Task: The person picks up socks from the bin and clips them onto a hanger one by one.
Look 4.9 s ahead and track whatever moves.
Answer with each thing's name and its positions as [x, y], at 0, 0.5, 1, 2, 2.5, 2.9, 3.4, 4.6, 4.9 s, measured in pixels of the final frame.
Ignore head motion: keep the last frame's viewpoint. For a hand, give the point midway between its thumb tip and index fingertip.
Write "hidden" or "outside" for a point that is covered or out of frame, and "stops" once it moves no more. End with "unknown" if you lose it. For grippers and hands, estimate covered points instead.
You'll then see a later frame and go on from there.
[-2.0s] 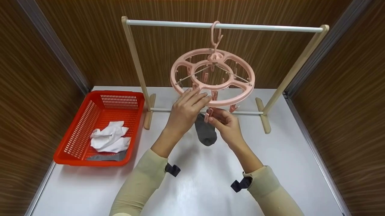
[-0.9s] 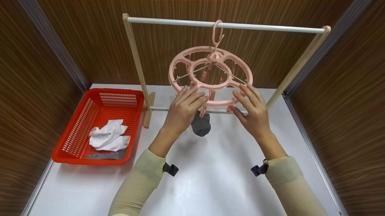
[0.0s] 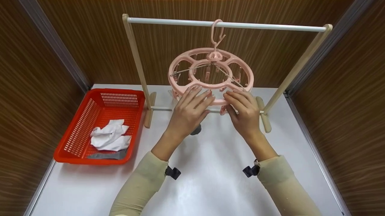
left hand: [215, 102] [215, 98] [211, 98] [209, 98] [207, 98] [206, 100] [204, 99] [167, 104] [147, 109]
right hand: [228, 97] [222, 100] [219, 105] [215, 110] stops

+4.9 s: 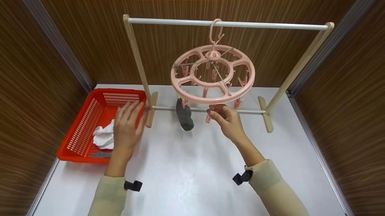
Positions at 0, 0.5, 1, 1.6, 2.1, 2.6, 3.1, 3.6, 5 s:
white sock: [106, 132] [106, 132] [106, 132] [114, 127] [113, 128] [111, 129] [112, 128] [110, 129] [120, 126]
left hand: [147, 108] [123, 119] [118, 128] [122, 134] [114, 133] [111, 135] [113, 134] [103, 127] [110, 116]

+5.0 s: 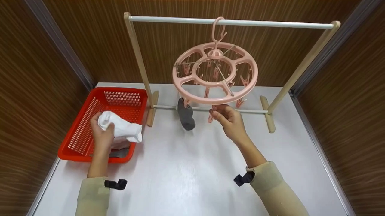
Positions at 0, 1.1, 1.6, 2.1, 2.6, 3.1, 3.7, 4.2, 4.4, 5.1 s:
white sock: [120, 127] [131, 131] [138, 127] [159, 128] [178, 131] [183, 134] [187, 133] [189, 133] [190, 133] [193, 134]
left hand: [111, 116] [137, 124] [143, 116] [161, 117] [181, 119] [191, 118] [195, 118] [198, 119] [200, 119] [205, 120]

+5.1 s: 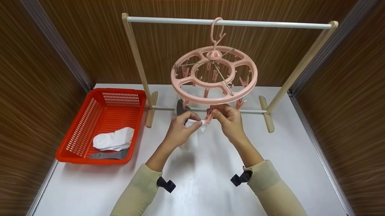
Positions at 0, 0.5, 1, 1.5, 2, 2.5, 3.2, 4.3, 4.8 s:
white sock: [192, 135] [191, 134] [191, 134] [191, 135] [195, 135] [197, 135] [200, 136] [210, 138] [210, 138]
left hand: [204, 120] [206, 120] [207, 119] [209, 116] [206, 116] [208, 117] [207, 117] [211, 98] [209, 99]
right hand: [214, 108] [215, 108] [215, 108] [214, 109] [216, 108] [216, 108] [214, 109] [216, 110] [226, 111]

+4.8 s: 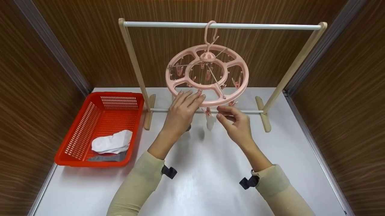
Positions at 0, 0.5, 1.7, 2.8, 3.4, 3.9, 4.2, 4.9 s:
right hand: [221, 111] [243, 92] [229, 97] [235, 106] [219, 109] stops

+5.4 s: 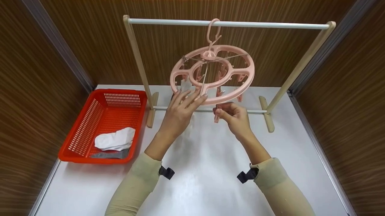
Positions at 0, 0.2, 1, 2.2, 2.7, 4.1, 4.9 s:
white sock: [115, 140] [115, 140] [115, 140] [120, 136] [120, 137] [122, 119] [124, 136]
left hand: [203, 100] [200, 101] [136, 113] [127, 138] [109, 134] [111, 111] [112, 129]

